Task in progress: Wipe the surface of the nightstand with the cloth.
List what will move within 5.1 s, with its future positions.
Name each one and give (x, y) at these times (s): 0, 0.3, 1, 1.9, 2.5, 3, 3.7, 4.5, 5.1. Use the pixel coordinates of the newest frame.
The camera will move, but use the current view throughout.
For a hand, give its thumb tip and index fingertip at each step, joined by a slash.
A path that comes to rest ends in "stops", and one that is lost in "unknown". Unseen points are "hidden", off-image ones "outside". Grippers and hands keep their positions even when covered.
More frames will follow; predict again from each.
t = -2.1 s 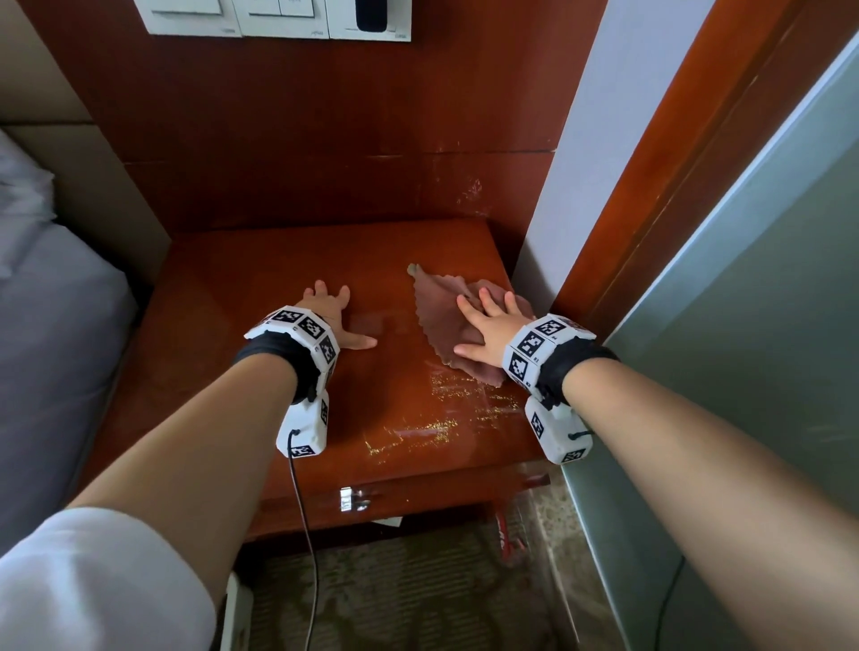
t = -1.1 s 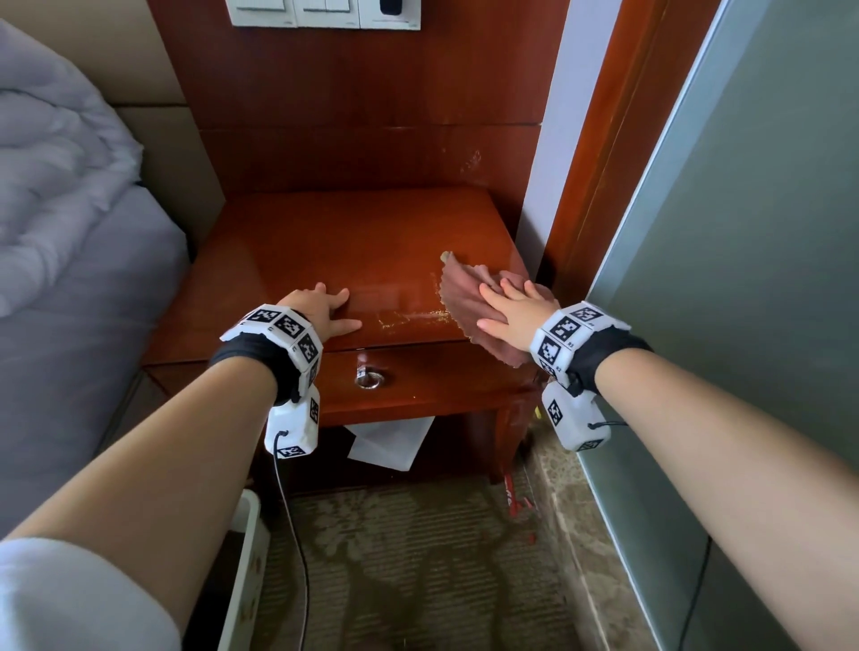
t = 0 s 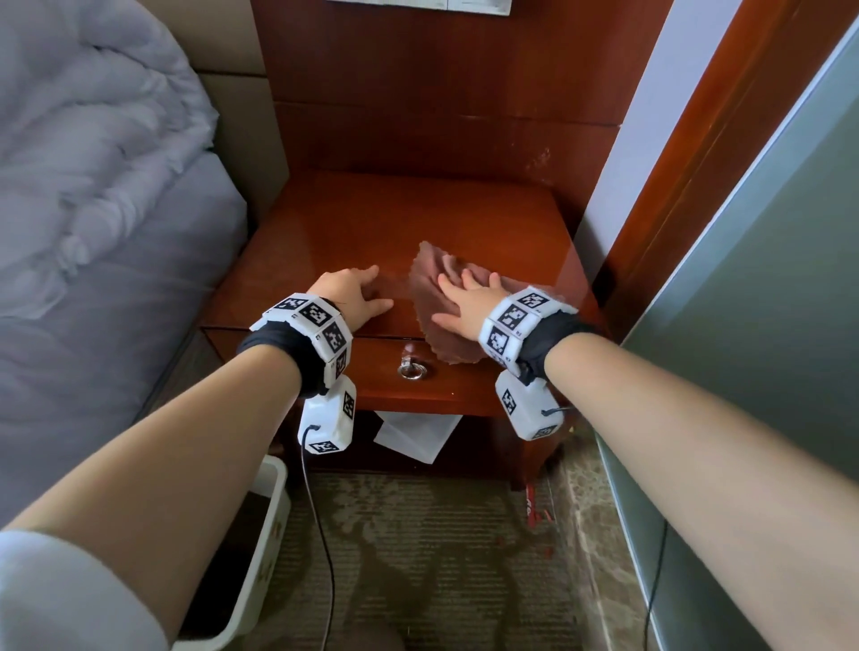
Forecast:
brownish-pink cloth: (459, 298) (446, 311) (465, 308) (339, 315) (341, 305) (310, 319) (293, 307) (326, 227) (336, 209)
left hand: (392, 298)/(375, 261) (404, 291)/(388, 256) (506, 317)/(508, 288) (379, 315)/(377, 286) (391, 305)/(388, 279) (348, 318)/(352, 291) (326, 300)/(331, 269) (359, 222)/(360, 203) (364, 207)/(365, 189)
right hand: (431, 312)/(443, 274) (433, 308)/(432, 279) (572, 312)/(577, 287) (494, 318)/(495, 290) (494, 319)/(493, 292) (448, 322)/(441, 295) (382, 280)/(384, 244) (389, 258)/(390, 215) (390, 260)/(396, 209)

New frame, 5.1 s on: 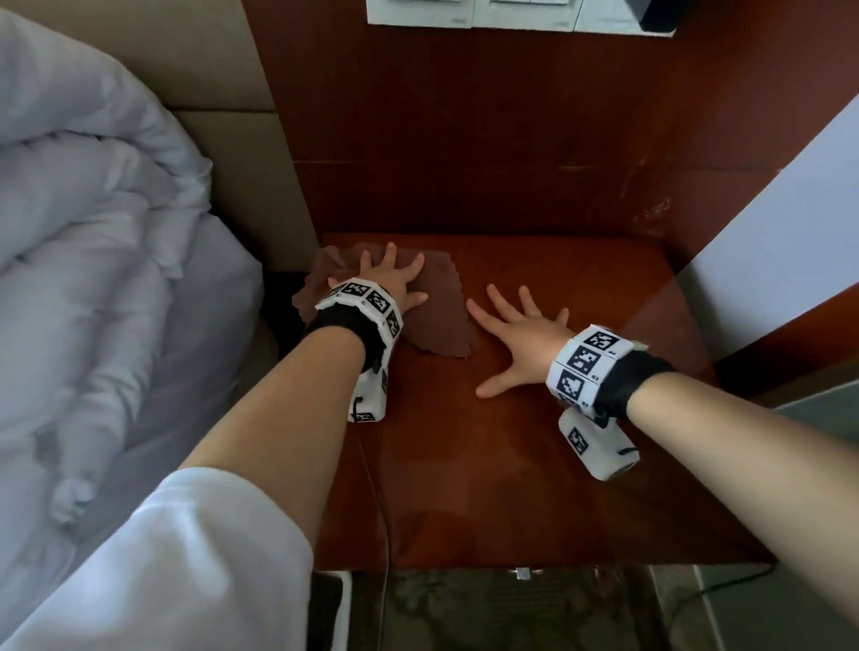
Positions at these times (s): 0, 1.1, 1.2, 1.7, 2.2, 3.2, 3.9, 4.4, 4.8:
brownish-pink cloth: (387, 295) (378, 359) (374, 370) (379, 362) (399, 329) (500, 280) (496, 312) (495, 321) (491, 305)
left hand: (426, 296)/(421, 259) (415, 362)/(407, 315) (416, 371)/(406, 324) (422, 359)/(411, 313) (450, 329)/(437, 286) (552, 293)/(545, 253) (545, 334)/(543, 291) (544, 344)/(540, 299) (544, 317)/(534, 274)
right hand: (477, 398)/(471, 302) (471, 381)/(479, 284) (470, 380)/(478, 284) (469, 381)/(478, 285) (587, 365)/(600, 282) (598, 370)/(611, 283) (595, 359)/(604, 271) stops

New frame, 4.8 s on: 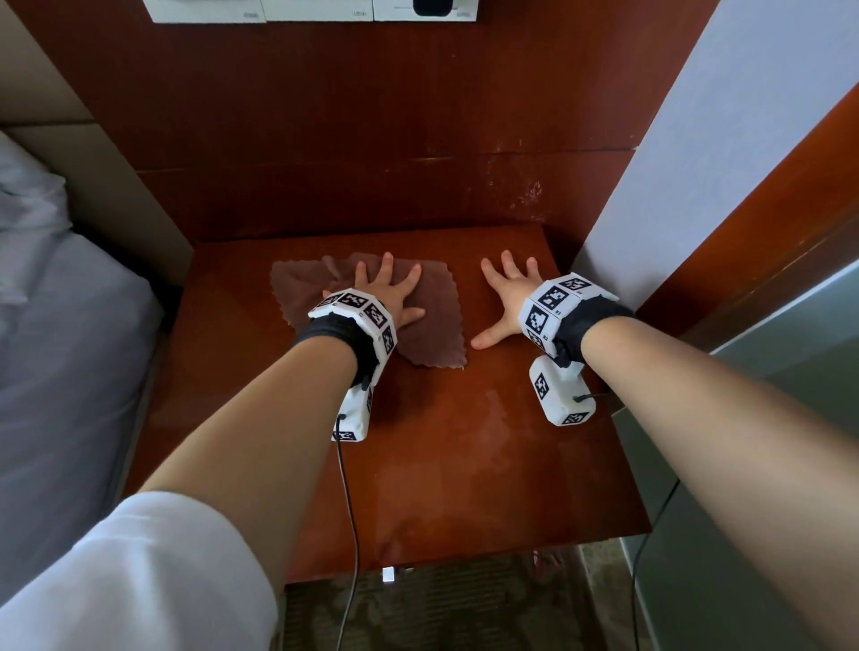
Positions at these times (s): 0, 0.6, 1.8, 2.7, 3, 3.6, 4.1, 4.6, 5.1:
brownish-pink cloth: (373, 303) (374, 290) (279, 342) (366, 336) (366, 303) (382, 272) (383, 271) (332, 305) (257, 341)
left hand: (424, 312)/(418, 268) (423, 296)/(416, 257) (324, 340)/(313, 299) (418, 339)/(416, 295) (416, 307)/(409, 266) (431, 276)/(425, 240) (433, 280)/(429, 245) (373, 313)/(366, 273) (299, 340)/(290, 298)
right hand: (474, 350)/(486, 262) (476, 349)/(486, 261) (472, 346)/(485, 261) (472, 349)/(486, 266) (474, 349)/(485, 263) (472, 341)/(481, 256) (471, 338)/(480, 253) (473, 336)/(481, 251) (457, 340)/(467, 262)

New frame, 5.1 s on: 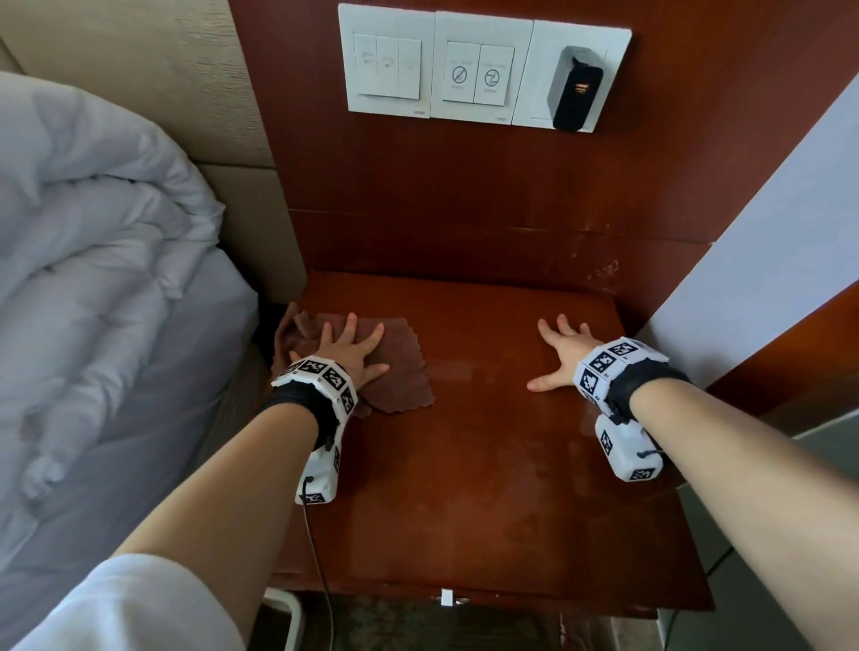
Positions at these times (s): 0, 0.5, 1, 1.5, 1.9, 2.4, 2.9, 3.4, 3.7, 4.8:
brownish-pink cloth: (352, 360) (346, 363) (350, 343) (347, 346) (340, 351) (466, 346) (550, 350) (549, 322) (549, 319) (575, 406)
left hand: (389, 365)/(383, 328) (380, 369)/(375, 330) (391, 343)/(383, 308) (305, 353)/(286, 308) (258, 437)/(227, 376) (352, 412)/(327, 339) (451, 384)/(425, 319) (451, 381)/(428, 312) (451, 380)/(429, 311) (443, 409)/(428, 343)
right hand: (528, 389)/(542, 320) (417, 427)/(422, 339) (423, 422)/(424, 336) (341, 368)/(353, 317) (301, 389)/(290, 344) (436, 379)/(432, 331) (516, 379)/(518, 330) (512, 335)/(524, 295) (512, 335)/(523, 296) (530, 445)/(535, 385)

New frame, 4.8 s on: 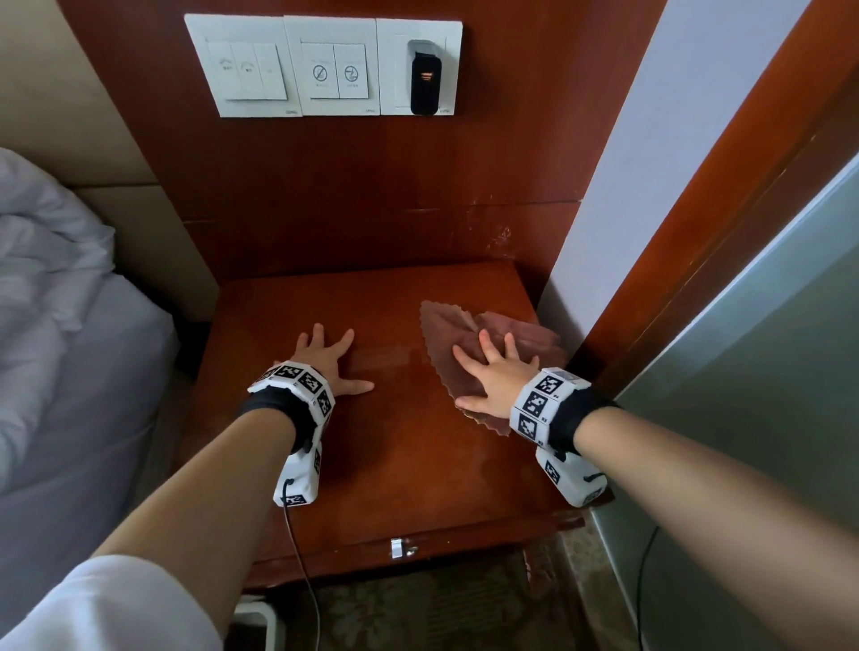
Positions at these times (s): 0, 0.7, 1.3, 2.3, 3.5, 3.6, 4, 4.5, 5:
brownish-pink cloth: (487, 360) (461, 322) (460, 338) (426, 348) (458, 332) (469, 334) (476, 355) (421, 402) (423, 432)
left hand: (371, 386)/(349, 330) (373, 386)/(350, 328) (372, 386)/(351, 326) (315, 400)/(287, 336) (317, 396)/(287, 336) (319, 395)/(288, 337) (322, 398)/(289, 342) (324, 413)/(290, 357) (326, 442)/(291, 383)
right hand: (453, 401)/(452, 349) (415, 355)/(419, 309) (414, 382)/(414, 329) (372, 397)/(375, 340) (419, 369)/(425, 320) (430, 371)/(437, 322) (425, 402)/(434, 345) (361, 467)/(364, 396) (387, 505)/(372, 429)

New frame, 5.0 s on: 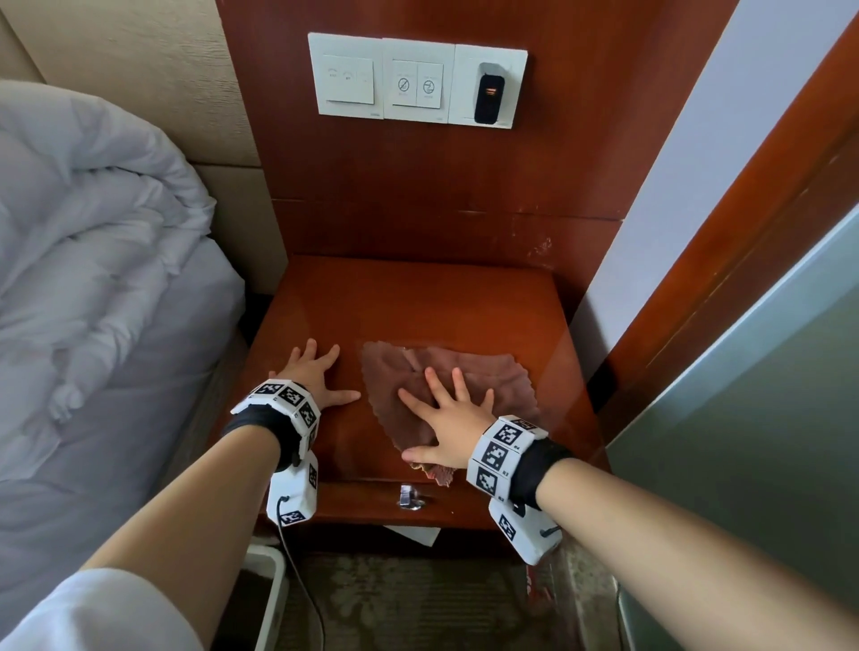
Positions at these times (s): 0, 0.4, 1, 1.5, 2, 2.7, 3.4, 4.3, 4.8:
brownish-pink cloth: (444, 400) (528, 412) (527, 368) (512, 320) (505, 296) (502, 297) (504, 295) (509, 322) (507, 315)
left hand: (358, 396)/(336, 343) (393, 414)/(367, 358) (400, 385)/(378, 331) (401, 353)/(380, 304) (404, 341)/(386, 289) stops
right hand: (402, 456)/(399, 391) (488, 452)/(491, 390) (492, 394)/(503, 348) (478, 341)/(493, 303) (468, 312)/(486, 281) (462, 322)/(470, 283) (471, 318)/(479, 281) (478, 353)/(485, 308) (474, 340)/(483, 296)

